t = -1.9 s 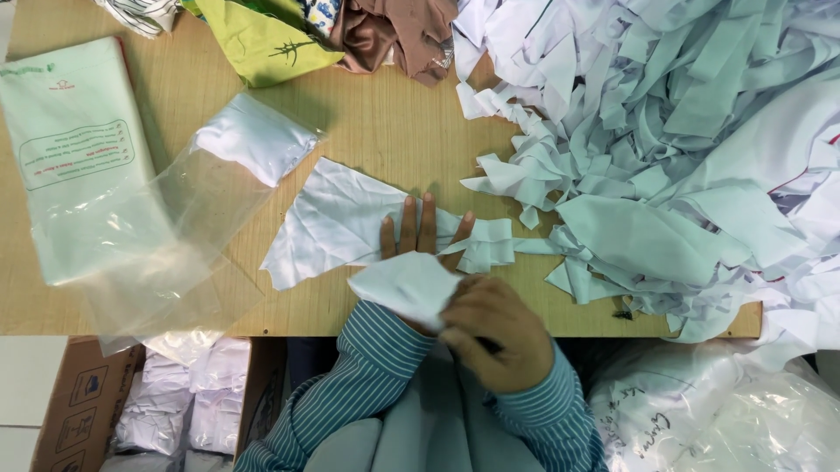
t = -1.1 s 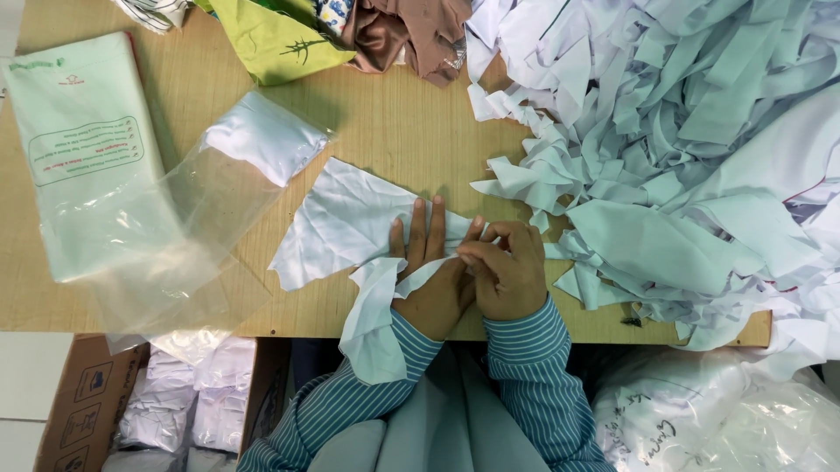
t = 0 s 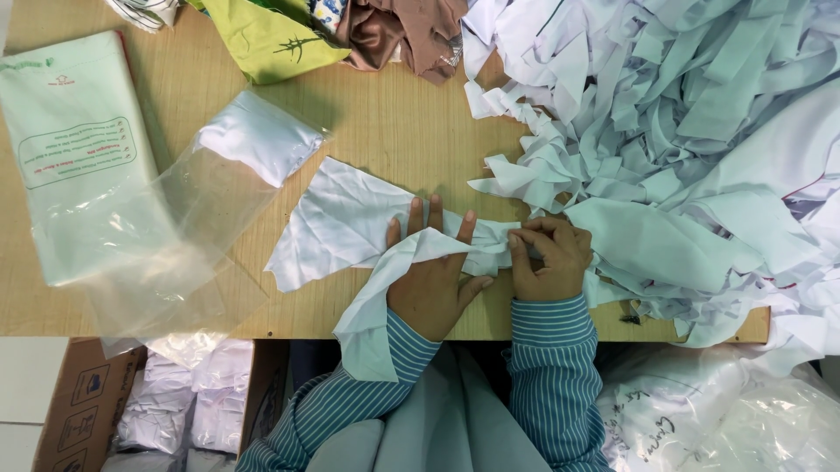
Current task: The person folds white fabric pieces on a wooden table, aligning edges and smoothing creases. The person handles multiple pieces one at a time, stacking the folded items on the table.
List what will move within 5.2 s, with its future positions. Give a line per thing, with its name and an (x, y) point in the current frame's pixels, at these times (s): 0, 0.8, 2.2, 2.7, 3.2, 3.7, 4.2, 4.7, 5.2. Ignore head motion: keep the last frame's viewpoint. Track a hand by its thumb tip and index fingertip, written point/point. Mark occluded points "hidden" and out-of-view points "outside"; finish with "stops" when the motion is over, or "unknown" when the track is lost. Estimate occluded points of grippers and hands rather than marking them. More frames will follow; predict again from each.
tapered white fabric strip: (400, 257) (401, 253) (413, 261) (411, 259) (401, 221) (388, 240) (382, 242) (388, 238) (379, 238)
left hand: (492, 276)/(473, 211) (492, 275)/(472, 210) (490, 273)/(464, 207) (484, 270)/(459, 204) (349, 226)/(351, 207) (303, 238)/(306, 271) (308, 244)/(296, 242) (311, 227)/(304, 222) (298, 223)/(297, 191)
right hand: (514, 234)/(510, 233) (520, 249)/(503, 233) (534, 224)/(536, 234) (519, 232)/(519, 237) stops

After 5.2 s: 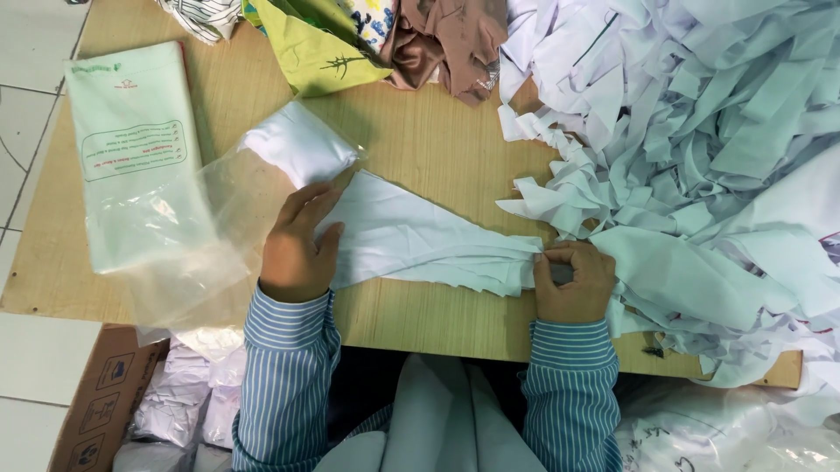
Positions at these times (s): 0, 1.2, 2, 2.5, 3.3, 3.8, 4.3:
short curved white fabric piece: (676, 275) (676, 275) (662, 251) (674, 247) (664, 243) (679, 241) (686, 254)
left hand: (332, 222)/(335, 192) (428, 276)/(405, 221) (689, 297)/(673, 288) (702, 303)/(699, 244) (683, 290)/(687, 281) (696, 279)/(698, 275) (657, 226)/(676, 212)
right hand: (544, 252)/(546, 256) (549, 275)/(520, 264) (727, 332)/(723, 318) (708, 324)/(748, 299) (665, 299)/(676, 295) (679, 304)/(689, 306) (621, 296)/(635, 292)

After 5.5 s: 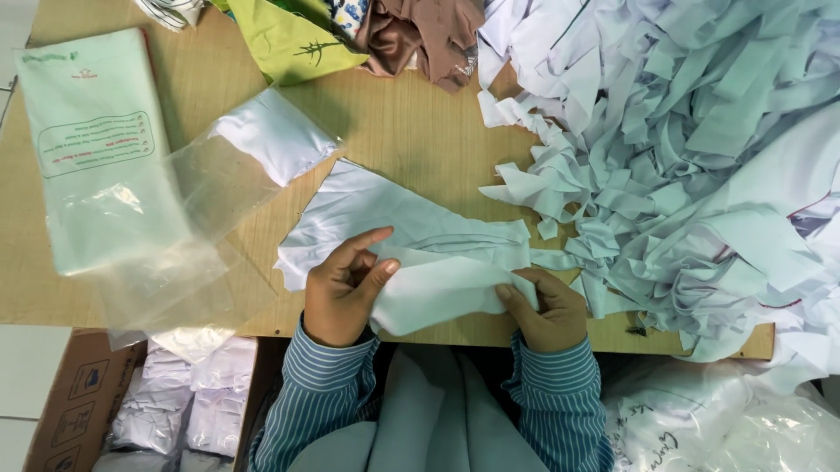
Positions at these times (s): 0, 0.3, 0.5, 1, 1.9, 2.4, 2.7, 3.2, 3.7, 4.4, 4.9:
short curved white fabric piece: (444, 288) (454, 238) (454, 228) (474, 234) stops
wide white fabric with red trim: (787, 181) (787, 181) (787, 181) (787, 181) (787, 181) (806, 156) (707, 164) (715, 210) (779, 264) (703, 302) (716, 354)
left hand: (390, 261)/(385, 232) (403, 225)/(393, 188) (397, 226)/(387, 194) (479, 291)/(470, 239) (691, 245)/(690, 230) (725, 195)/(709, 189) (647, 145)/(633, 156) (638, 188)/(685, 145) (708, 286)/(744, 282) (693, 261)/(696, 228) (806, 323)/(786, 314)
right hand: (504, 285)/(507, 285) (514, 237)/(525, 235) (502, 239)/(522, 219) (471, 280)/(472, 240) (677, 305)/(676, 290) (684, 309)/(671, 295) (670, 301)/(659, 289) (666, 314)/(691, 287) (748, 403)/(766, 404) (751, 371)/(732, 356) (730, 389)/(721, 381)

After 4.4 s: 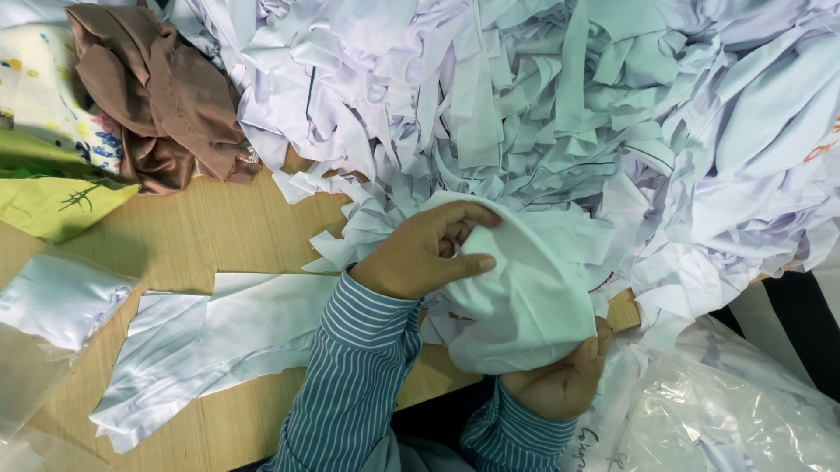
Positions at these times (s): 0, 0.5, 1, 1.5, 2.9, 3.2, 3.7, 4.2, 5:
wide white fabric with red trim: (518, 295) (518, 351) (488, 347) (405, 381) (295, 285) (302, 277) (312, 276) (313, 271) (306, 287)
left hand: (493, 263)/(498, 227) (563, 301)/(567, 291) (459, 327)/(452, 293) (360, 394)/(368, 382) (171, 256)/(159, 261) (172, 248)/(169, 245) (169, 270)/(166, 265) (172, 285)/(166, 281) (293, 345)/(240, 287)
right hand: (589, 342)/(574, 331) (561, 371)/(551, 366) (543, 325)/(533, 325) (448, 344)/(453, 349) (402, 245)/(405, 232) (391, 210)/(389, 204) (437, 233)/(433, 224) (416, 199)/(412, 172) (375, 343)/(369, 278)

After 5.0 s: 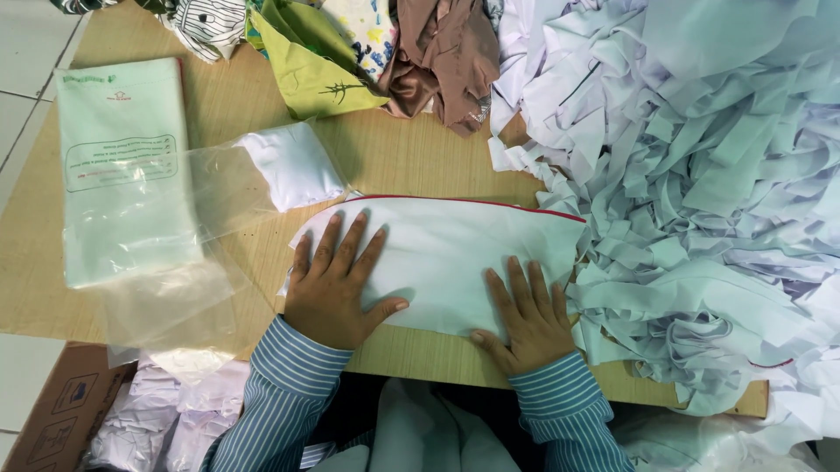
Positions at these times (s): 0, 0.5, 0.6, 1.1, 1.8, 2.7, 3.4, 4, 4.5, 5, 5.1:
left hand: (411, 307)/(384, 233) (381, 308)/(369, 290) (373, 319)/(363, 309) (363, 300)/(357, 303) (377, 325)/(365, 307) (361, 238)/(357, 233) (352, 254)/(346, 250) (358, 244)/(347, 230) (454, 327)/(447, 273) (441, 320)/(420, 256) (444, 320)/(423, 256)
right hand: (471, 337)/(488, 274) (504, 345)/(511, 330) (504, 341)/(512, 332) (519, 334)/(520, 332) (515, 328)/(513, 325) (532, 269)/(544, 252) (556, 281)/(555, 283) (558, 269)/(566, 255) (446, 321)/(454, 277) (436, 324)/(453, 275) (436, 325)/(453, 276)

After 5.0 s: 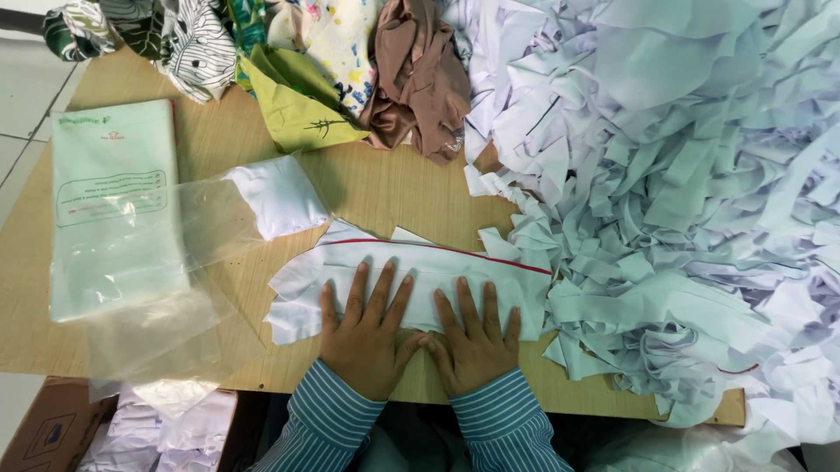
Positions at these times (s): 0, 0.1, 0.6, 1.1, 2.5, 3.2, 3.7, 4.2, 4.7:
white fabric scrap: (676, 299) (676, 299) (676, 299) (683, 289) (714, 284) (727, 263) stops
narrow white strip with red thread: hidden hidden (723, 363) (723, 363) (723, 363) (723, 363) (749, 325) (706, 291) (571, 268)
left hand: (431, 336)/(409, 276) (433, 337)/(411, 276) (433, 323)/(416, 268) (640, 294)/(637, 284) (660, 271)/(659, 249) (731, 322)/(714, 310) (757, 321)/(746, 315) (700, 301)/(698, 296) (547, 255)/(558, 249)
right hand: (426, 341)/(440, 294) (427, 342)/(441, 295) (508, 343)/(508, 324) (625, 354)/(608, 338) (619, 348)/(602, 337) (617, 354)/(594, 342) (622, 360)/(599, 349) (634, 360)/(662, 348) (607, 277)/(643, 250)

